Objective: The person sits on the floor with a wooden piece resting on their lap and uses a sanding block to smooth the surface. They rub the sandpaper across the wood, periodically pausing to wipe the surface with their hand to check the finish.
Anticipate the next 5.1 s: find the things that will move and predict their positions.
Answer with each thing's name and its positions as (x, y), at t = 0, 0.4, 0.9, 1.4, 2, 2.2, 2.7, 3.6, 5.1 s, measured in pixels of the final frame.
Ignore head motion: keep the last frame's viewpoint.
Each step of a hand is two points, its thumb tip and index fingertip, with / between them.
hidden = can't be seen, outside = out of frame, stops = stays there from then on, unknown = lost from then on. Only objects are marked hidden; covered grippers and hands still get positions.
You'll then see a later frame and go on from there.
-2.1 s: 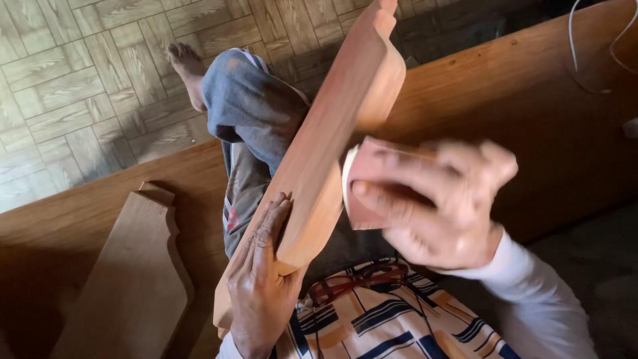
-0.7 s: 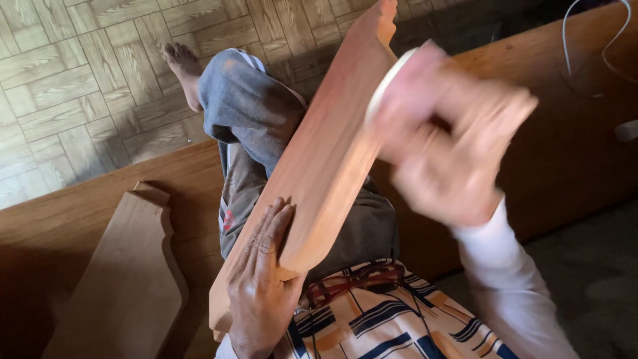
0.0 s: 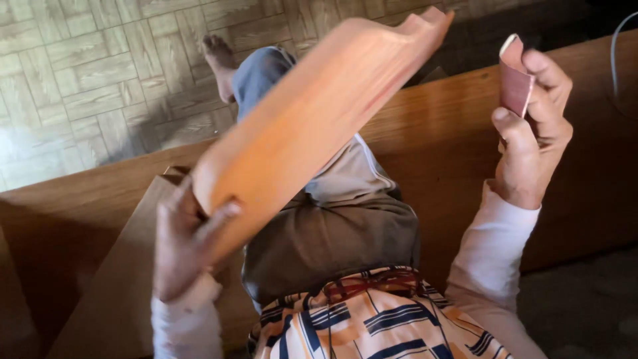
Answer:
large carved wooden panel with a red streak: (304, 135) (295, 125) (312, 132) (316, 129) (304, 123) (303, 121) (294, 129) (276, 142) (262, 162)
folded reddish sandpaper: (514, 82) (478, 106) (472, 104) (498, 106) (484, 109) (460, 116) (418, 122) (312, 141) (336, 114)
left hand: (242, 202)/(226, 159) (192, 159)/(211, 149) (216, 132)/(228, 144) (281, 75)/(268, 58) (428, 100)/(437, 52) (438, 81)/(431, 39) (404, 141)/(398, 99) (234, 179)/(199, 166) (188, 236)/(211, 203)
right hand: (495, 111)/(506, 71) (465, 124)/(467, 100) (461, 124)/(454, 116) (482, 125)/(502, 92) (469, 132)/(478, 105) (449, 140)/(453, 118) (431, 141)/(436, 88) (317, 166)/(306, 128) (336, 130)/(331, 84)

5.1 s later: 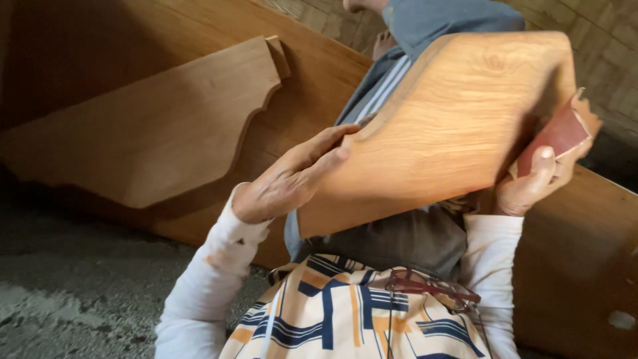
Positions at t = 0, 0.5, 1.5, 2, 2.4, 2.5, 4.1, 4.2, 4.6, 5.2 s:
large carved wooden panel with a red streak: (459, 130) (455, 142) (466, 123) (467, 125) (457, 127) (457, 131) (448, 153) (447, 153) (452, 138) (460, 145)
folded reddish sandpaper: (556, 138) (547, 134) (546, 128) (542, 121) (529, 115) (529, 113) (491, 62) (497, 60) (410, 193) (526, 160)
left hand: (344, 152)/(360, 128) (354, 217)/(374, 152) (377, 183)/(383, 121) (408, 109)/(421, 42) (354, 210)/(364, 150) (359, 215)/(363, 148) (381, 247)/(374, 187) (381, 247)/(373, 187) (383, 248)/(379, 188) (382, 246)/(372, 173)
right hand: (549, 153)/(578, 107) (541, 150)/(564, 102) (533, 142)/(555, 105) (525, 143)/(550, 109) (512, 136)/(535, 107) (511, 134)/(529, 107) (472, 121)/(457, 70) (487, 106)/(457, 68) (433, 215)/(412, 184) (507, 213)/(499, 189)

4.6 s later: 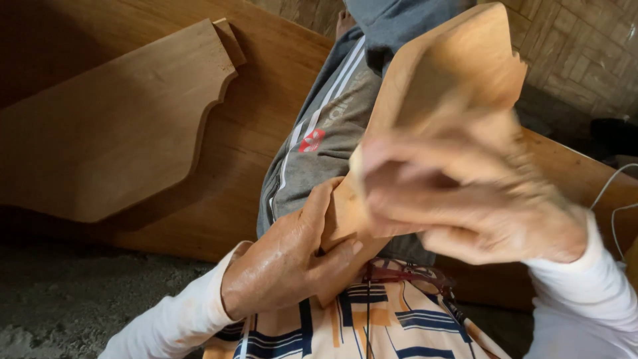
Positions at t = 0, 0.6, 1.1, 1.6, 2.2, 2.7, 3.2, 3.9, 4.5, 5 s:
large carved wooden panel with a red streak: (424, 125) (432, 131) (430, 130) (433, 123) (444, 124) (454, 111) (461, 104) (468, 105) (452, 104) (449, 106)
folded reddish sandpaper: (384, 186) (500, 144) (513, 113) (519, 110) (503, 114) (496, 99) (425, 137) (463, 141) (394, 168) (363, 177)
left hand: (360, 247)/(352, 183) (360, 243)/(344, 167) (382, 208)/(405, 134) (440, 34)/(441, 30) (364, 203)/(367, 136) (348, 229)/(334, 164) (325, 147)/(319, 126) (318, 101)/(343, 101) (303, 107)/(351, 93) (352, 141)/(358, 95)
right hand: (410, 207)/(385, 178) (483, 200)/(474, 176) (513, 140)/(488, 100) (516, 138)/(492, 99) (500, 135)/(499, 82) (488, 128)/(486, 86) (402, 165)/(417, 136) (447, 175)/(449, 153) (389, 186)/(372, 170) (352, 201)/(342, 182)

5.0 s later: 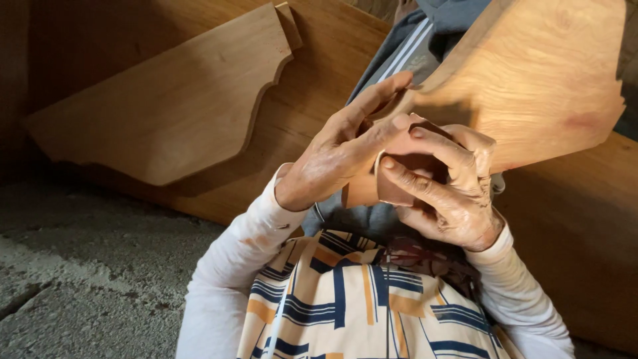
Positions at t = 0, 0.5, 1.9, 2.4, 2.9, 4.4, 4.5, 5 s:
large carved wooden panel with a red streak: (513, 90) (513, 90) (544, 94) (552, 98) (560, 101) (536, 106) (528, 107) (544, 106)
folded reddish sandpaper: (409, 162) (445, 164) (466, 165) (458, 152) (368, 157) (479, 93) (557, 70) (459, 83)
left hand: (402, 121)/(412, 78) (406, 110)/(415, 68) (388, 82)/(402, 68) (411, 106)/(418, 74) (372, 82)/(417, 80) (380, 115)/(380, 87) (378, 116)/(380, 85) (402, 151)/(381, 82)
right hand: (395, 186)/(387, 164) (433, 183)/(426, 168) (452, 183)/(442, 165) (436, 176)/(441, 149) (358, 195)/(360, 158) (451, 111)/(458, 95) (514, 84)/(522, 73) (432, 113)/(458, 74)

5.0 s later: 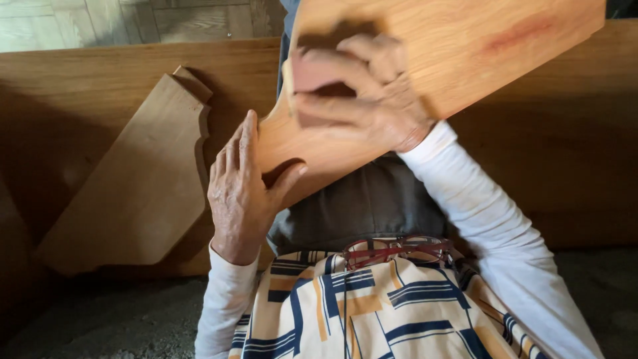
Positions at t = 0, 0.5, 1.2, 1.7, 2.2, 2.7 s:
large carved wooden panel with a red streak: (409, 65) (397, 70) (403, 63) (405, 65) (407, 53) (401, 60)
folded reddish sandpaper: (314, 85) (362, 45) (443, 11) (464, 1) (298, 67) (550, 21)
left hand: (303, 163)/(249, 115) (259, 143)/(252, 111) (249, 138)/(250, 107) (253, 128)/(251, 105) stops
right hand: (309, 119)/(304, 79) (354, 94)/(350, 58) (420, 64)/(420, 32) (449, 28)/(441, 8) (301, 81)/(305, 83) (547, 22)/(555, 12)

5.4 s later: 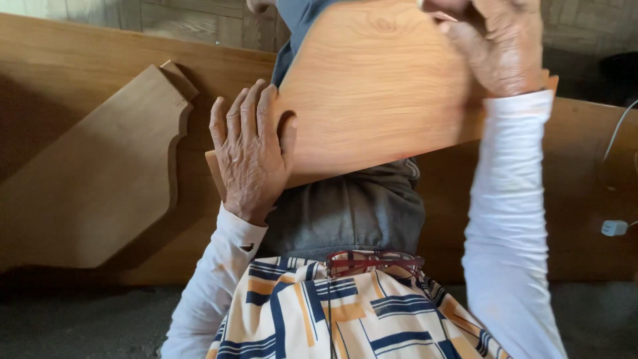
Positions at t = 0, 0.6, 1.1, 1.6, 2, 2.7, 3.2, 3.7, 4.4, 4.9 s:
folded reddish sandpaper: (444, 10) (474, 13) (335, 90) (444, 76) (447, 109) (436, 138) (400, 163) (527, 124) (532, 101) (363, 169)
left hand: (292, 117)/(272, 89) (302, 116)/(291, 77) (281, 140)/(254, 81) (293, 140)/(268, 74) (286, 125)/(260, 91) (280, 111)/(269, 89) (278, 101)/(268, 83) (276, 102)/(267, 86) stops
right hand: (429, 19)/(431, 1) (454, 25)/outside (337, 97)/(336, 87) (432, 91)/(439, 77) (448, 115)/(437, 109) (429, 146)/(433, 137) (392, 168)/(400, 150) (508, 136)/(515, 121) (520, 116)/(532, 95) (355, 164)/(354, 158)

